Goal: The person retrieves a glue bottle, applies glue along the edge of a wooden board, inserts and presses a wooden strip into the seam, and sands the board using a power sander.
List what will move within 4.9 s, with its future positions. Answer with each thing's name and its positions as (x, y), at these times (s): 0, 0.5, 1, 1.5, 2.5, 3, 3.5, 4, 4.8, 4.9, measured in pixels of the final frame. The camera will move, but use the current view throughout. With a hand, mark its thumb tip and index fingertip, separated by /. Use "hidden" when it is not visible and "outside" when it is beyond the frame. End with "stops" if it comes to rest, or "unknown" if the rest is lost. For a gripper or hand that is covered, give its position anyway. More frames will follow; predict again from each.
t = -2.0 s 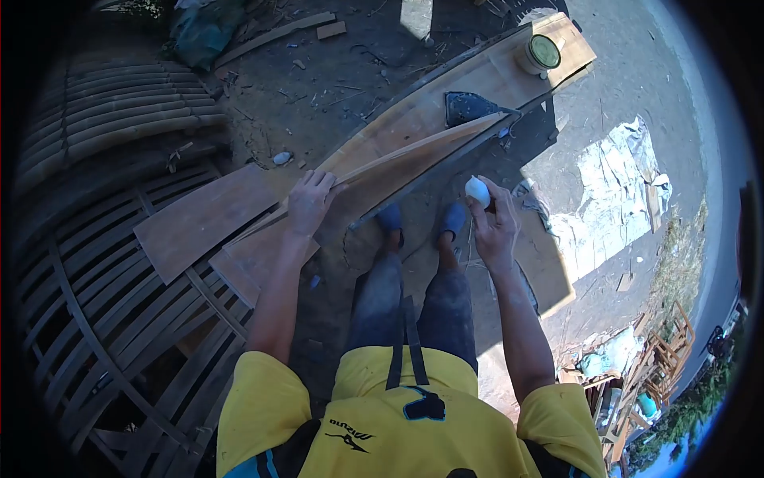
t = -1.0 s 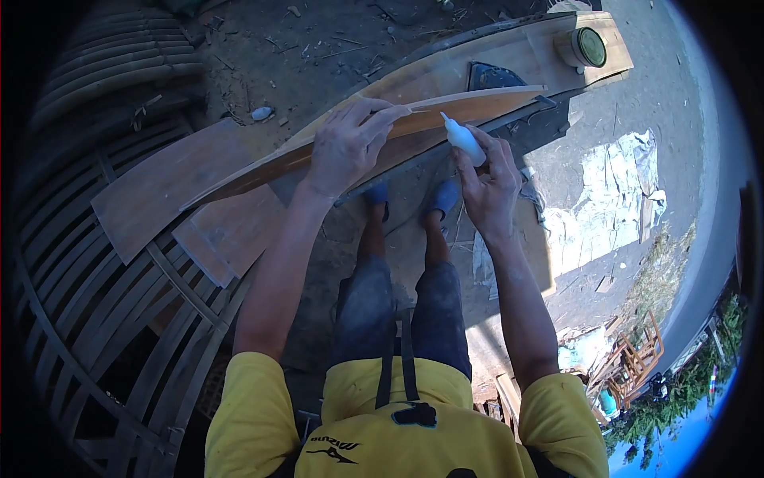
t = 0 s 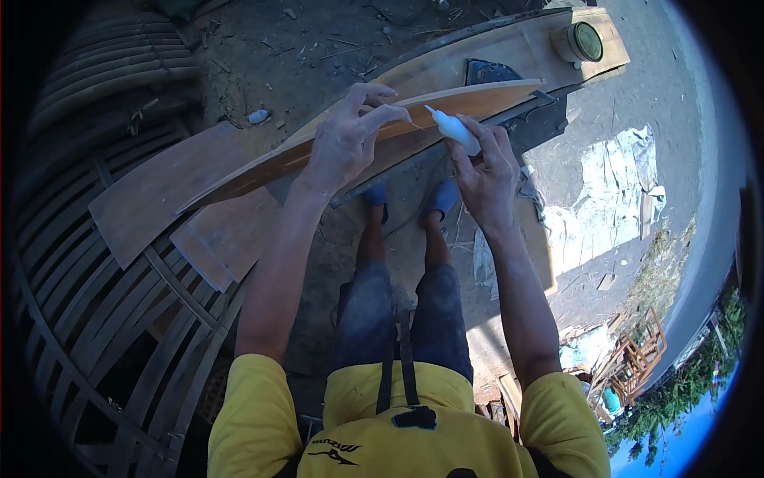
brown wooden board: (364, 130) (355, 133) (350, 133) (354, 130) (355, 133) (356, 130) (350, 139) (351, 137) (332, 140) (332, 140)
small white glue bottle: (456, 131) (439, 127) (428, 125) (430, 125) (482, 118) (578, 88) (537, 49) stops
left hand: (379, 120)/(402, 116) (366, 129)/(376, 106) (376, 123)/(370, 106) (373, 120)/(364, 111) (380, 121)/(373, 103) (343, 91)/(335, 102) (362, 83)/(351, 91) (347, 99)/(344, 84) (367, 122)/(375, 98) (368, 121)/(376, 96)
right hand: (452, 141)/(461, 116) (442, 139)/(444, 112) (433, 139)/(434, 113) (436, 138)/(437, 113) (475, 130)/(488, 106) (570, 92)/(584, 90) (532, 50)/(543, 48) (548, 84)/(553, 75) (405, 114)/(392, 97) (405, 114)/(392, 96)

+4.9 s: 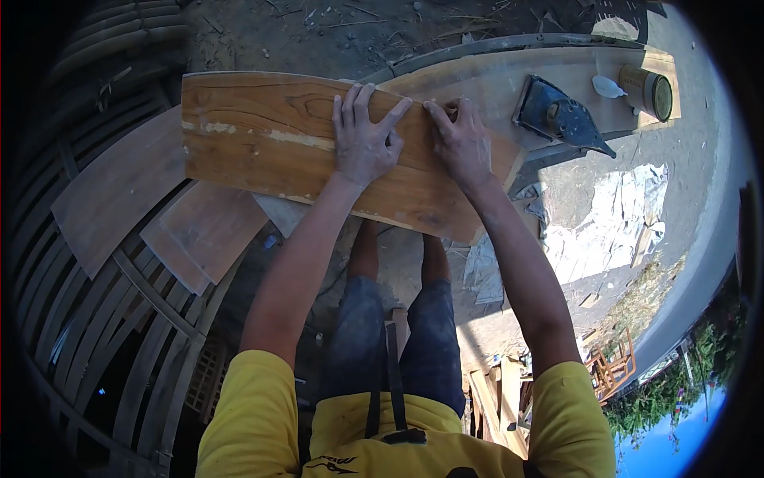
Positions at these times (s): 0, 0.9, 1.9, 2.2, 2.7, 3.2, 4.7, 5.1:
brown wooden board: (340, 149) (343, 149) (341, 148) (342, 148) (344, 148) (347, 151) stops
left hand: (391, 129)/(410, 99) (396, 131)/(416, 101) (394, 128)/(414, 99) (395, 128)/(417, 98) (399, 132)/(424, 103) (405, 136)/(431, 109) stops
right hand: (442, 129)/(430, 104) (444, 132)/(439, 107) (432, 137)/(427, 103) (431, 134)/(429, 103) (435, 130)/(433, 108) (439, 135)/(439, 113) (564, 142)/(589, 102) (550, 131)/(576, 92)

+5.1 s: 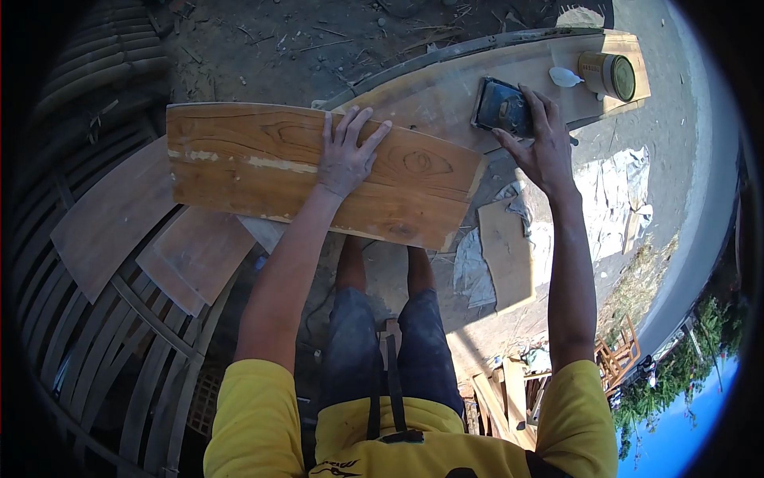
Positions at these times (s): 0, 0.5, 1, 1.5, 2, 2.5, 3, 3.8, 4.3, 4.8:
brown wooden board: (322, 171) (322, 172) (321, 170) (323, 170) (336, 170) (347, 165) (342, 165) (329, 172) (313, 172) (313, 171)
left hand: (370, 151)/(391, 123) (373, 149)/(389, 123) (370, 152)/(392, 122) (371, 151)/(394, 123) (370, 151)/(395, 124) (366, 149)/(392, 123) (365, 151)/(390, 124) (366, 147)/(394, 123) (348, 167)/(357, 139) (376, 149)/(384, 123)
right hand: (503, 128)/(523, 86) (403, 145)/(402, 124) (406, 149)/(399, 124) (412, 149)/(403, 126) (585, 161)/(584, 153) (648, 81)/(660, 88) (621, 44)/(631, 41) (553, 115)/(564, 86) (516, 146)/(521, 99) (507, 124)/(526, 83)

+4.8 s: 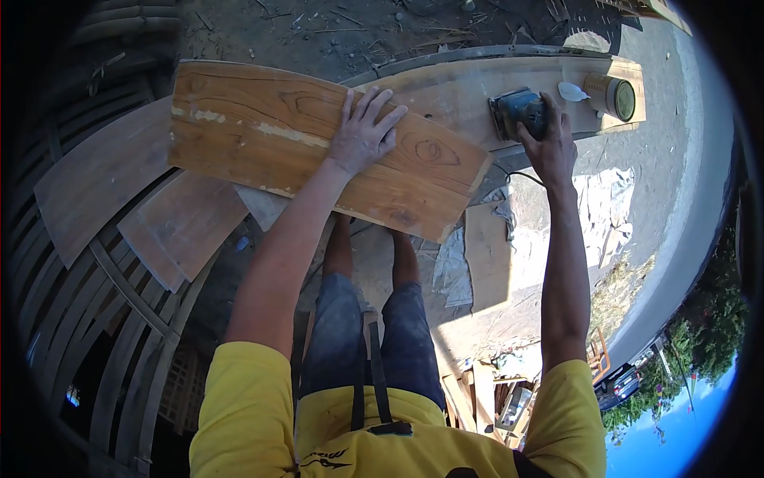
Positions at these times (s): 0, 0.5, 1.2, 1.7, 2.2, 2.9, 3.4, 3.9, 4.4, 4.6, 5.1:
brown wooden board: (326, 145) (332, 143) (346, 148) (364, 144) (347, 145) (321, 144) (315, 147) (330, 148) (364, 147) (368, 146) (362, 151)
small white glue bottle: (572, 92) (572, 92) (572, 92) (572, 92) (572, 92) (572, 92) (572, 92) (572, 92) (572, 92) (570, 94) (521, 189)
thin wooden stick: hidden hidden hidden hidden (629, 151) (437, 151) (442, 135) (416, 119) (394, 125) (393, 123) (393, 112)
left hand: (392, 132)/(405, 107) (393, 130)/(404, 106) (395, 129)/(406, 107) (394, 128)/(405, 106) (392, 129)/(405, 106) (394, 129)/(402, 106) (405, 120)/(415, 92) (405, 116)/(416, 106) stops
right hand: (520, 125)/(543, 91) (414, 127)/(419, 110) (570, 156)/(566, 159) (597, 108)/(600, 117) (607, 149)/(607, 151) (421, 138)/(415, 112) (416, 121)/(414, 110) (441, 147)/(468, 122) (598, 163)/(602, 170) (567, 89)/(581, 92) (511, 190)/(522, 186)

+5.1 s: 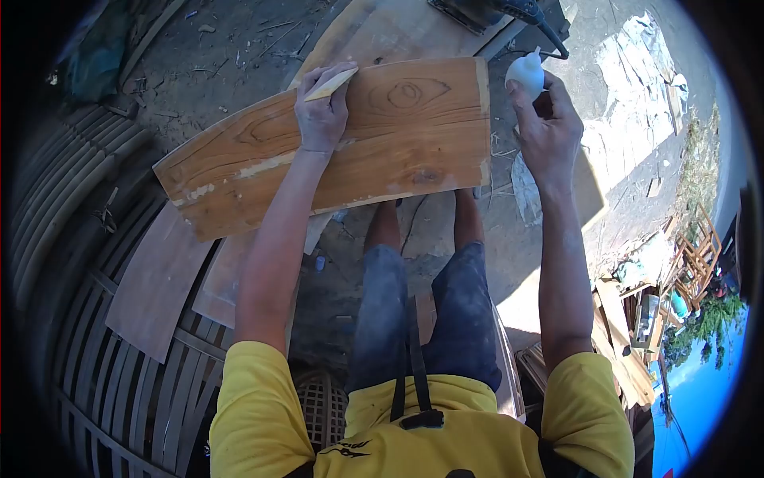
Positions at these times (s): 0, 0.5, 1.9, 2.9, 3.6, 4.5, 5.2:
brown wooden board: (328, 141) (345, 148) (350, 148) (350, 148) (354, 147) (310, 151) (278, 164)
small white glue bottle: (525, 76) (384, 112) (371, 100) (375, 97) (366, 100) (391, 6) (392, 12)
thin wooden stick: (331, 85) (311, 63) (308, 68) (307, 67) (306, 68) (339, 81) (349, 65)
left hand: (347, 76)/(353, 65) (343, 74)/(343, 65) (346, 74)/(348, 62) (344, 74)/(346, 61) (345, 75)/(349, 64) (347, 80)/(351, 64) (296, 94)/(270, 74)
right hand: (511, 85)/(525, 73) (379, 121)/(390, 101) (366, 109)/(381, 94) (369, 105)/(384, 92) (361, 108)/(375, 91) (384, 16)/outside (335, 80)/(329, 68)

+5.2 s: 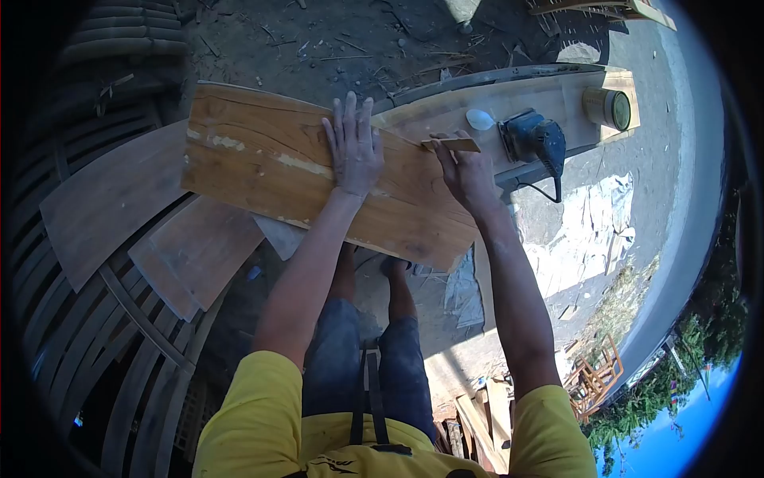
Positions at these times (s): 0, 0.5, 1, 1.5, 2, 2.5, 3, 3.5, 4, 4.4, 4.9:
thin wooden stick: (451, 145) (440, 185) (445, 182) (447, 186) (437, 195) (447, 190) (444, 196) (435, 198) (438, 195) (425, 200) (420, 201)
left hand: (385, 129)/(382, 101) (379, 130)/(371, 106) (379, 130)/(371, 108) (377, 130)/(370, 107) (377, 130)/(370, 107) (376, 130)/(368, 109) (378, 130)/(369, 109) (393, 160)/(416, 142) stops
right hand: (435, 146)/(436, 136) (432, 175)/(420, 158) (433, 174)/(420, 159) (433, 178)/(421, 162) (428, 184)/(417, 169) (431, 178)/(422, 164) (438, 187)/(422, 166) (436, 190)/(424, 168) (437, 189)/(424, 165) (429, 194)/(420, 169) (427, 195)/(420, 169)

